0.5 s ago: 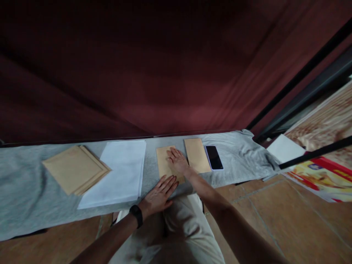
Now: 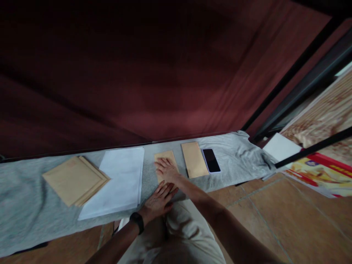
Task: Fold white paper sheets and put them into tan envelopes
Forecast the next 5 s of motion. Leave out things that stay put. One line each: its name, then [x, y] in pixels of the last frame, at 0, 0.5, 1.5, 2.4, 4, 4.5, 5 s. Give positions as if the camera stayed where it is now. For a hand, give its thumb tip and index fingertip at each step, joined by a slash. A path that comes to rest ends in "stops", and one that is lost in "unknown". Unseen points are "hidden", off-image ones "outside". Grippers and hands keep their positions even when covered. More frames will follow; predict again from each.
left hand: [171, 204]/[178, 190] [171, 201]/[178, 191] [165, 194]/[172, 186] [170, 199]/[173, 186] [175, 168]/[176, 159] unknown
right hand: [158, 170]/[156, 163] [156, 170]/[154, 164] [167, 164]/[166, 157] [169, 160]/[170, 152] [175, 191]/[171, 180] [175, 183]/[178, 175] [178, 183]/[177, 174]

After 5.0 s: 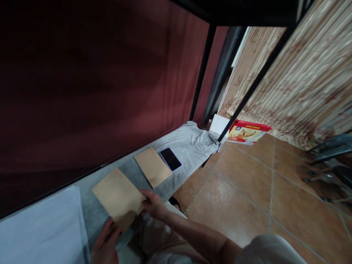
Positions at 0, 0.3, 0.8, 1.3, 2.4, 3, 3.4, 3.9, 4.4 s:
tan envelope: [120, 198] [131, 175] [152, 165] [152, 165] [152, 167] stops
white paper sheet: [44, 233] [44, 233] [44, 233] [44, 233] [44, 233] [44, 233] hidden hidden outside
left hand: [119, 226]/[115, 221] [140, 198]/[137, 192] [153, 181]/[151, 180] [155, 183]/[152, 180] [155, 192]/[156, 186] [141, 219]/[144, 208] [86, 263]/outside outside/[96, 256] [152, 239]/[150, 222]
right hand: [140, 204]/[136, 195] [153, 184]/[153, 176] [168, 186]/[166, 176] [168, 187]/[164, 176] [171, 187]/[164, 180] [168, 200]/[161, 193] [166, 202]/[159, 193] [164, 201]/[158, 194] [142, 212]/[141, 200]

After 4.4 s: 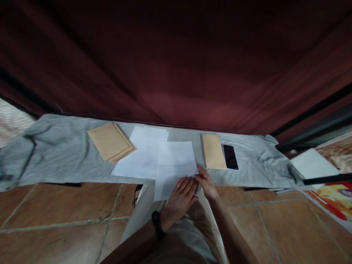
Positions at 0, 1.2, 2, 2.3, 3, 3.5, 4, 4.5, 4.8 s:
white paper sheet: [176, 169] [181, 165] [180, 159] [181, 159] [180, 159] [181, 158] [183, 155] stops
right hand: [195, 173]/[195, 166] [203, 165]/[207, 153] [192, 172]/[191, 162] [188, 171]/[189, 162] [189, 171]/[189, 162] [181, 160]/[181, 152] [182, 163]/[182, 154] [187, 168]/[189, 159] [190, 173]/[192, 162]

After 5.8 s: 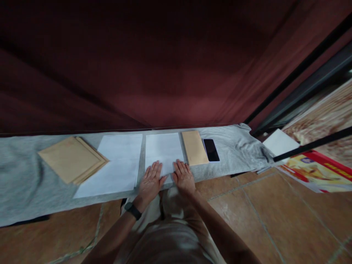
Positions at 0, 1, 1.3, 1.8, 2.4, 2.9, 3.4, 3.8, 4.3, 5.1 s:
white paper sheet: [164, 158] [165, 159] [166, 164] [166, 169] [166, 171] [164, 169] [165, 160] stops
left hand: [165, 177]/[162, 165] [155, 185]/[159, 174] [151, 191]/[158, 182] [142, 193]/[154, 180] [140, 194]/[154, 185] [145, 182]/[151, 176] [147, 170]/[144, 164] [148, 168]/[144, 158] [148, 168]/[147, 158] [165, 164]/[164, 155]
right hand: [173, 174]/[174, 163] [179, 183]/[177, 171] [186, 185]/[179, 175] [186, 190]/[179, 182] [187, 189]/[180, 181] [187, 179]/[180, 172] [183, 166]/[186, 157] [181, 169]/[181, 158] [171, 168]/[170, 160] [169, 164]/[168, 157]

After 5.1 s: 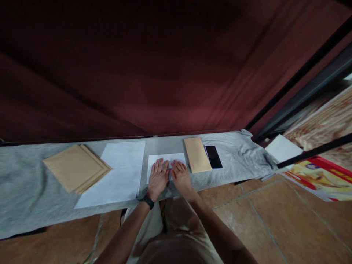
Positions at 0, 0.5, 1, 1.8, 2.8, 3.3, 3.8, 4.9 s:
left hand: [168, 171]/[167, 162] [168, 166]/[168, 158] [162, 168]/[157, 159] [163, 169]/[157, 160] [162, 177]/[159, 167] [161, 182]/[161, 173] [153, 184]/[161, 175] [155, 173]/[148, 162]
right hand: [172, 171]/[171, 164] [171, 167]/[170, 159] [171, 167]/[170, 159] [173, 172]/[175, 162] [174, 175]/[176, 165] [174, 175]/[176, 164] [178, 181]/[180, 170] [183, 161]/[178, 159]

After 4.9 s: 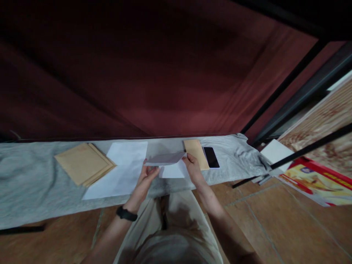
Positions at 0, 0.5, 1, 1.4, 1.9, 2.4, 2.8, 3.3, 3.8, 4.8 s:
white paper sheet: [168, 163] [167, 170] [166, 164] [166, 167] stops
left hand: [157, 168]/[151, 159] [158, 170]/[157, 170] [157, 164]/[156, 165] [155, 163]/[154, 157] [174, 163]/[175, 157] [174, 161]/[174, 154] [165, 187]/[165, 179] [143, 180]/[138, 171] [160, 192]/[163, 179] [159, 179]/[157, 169]

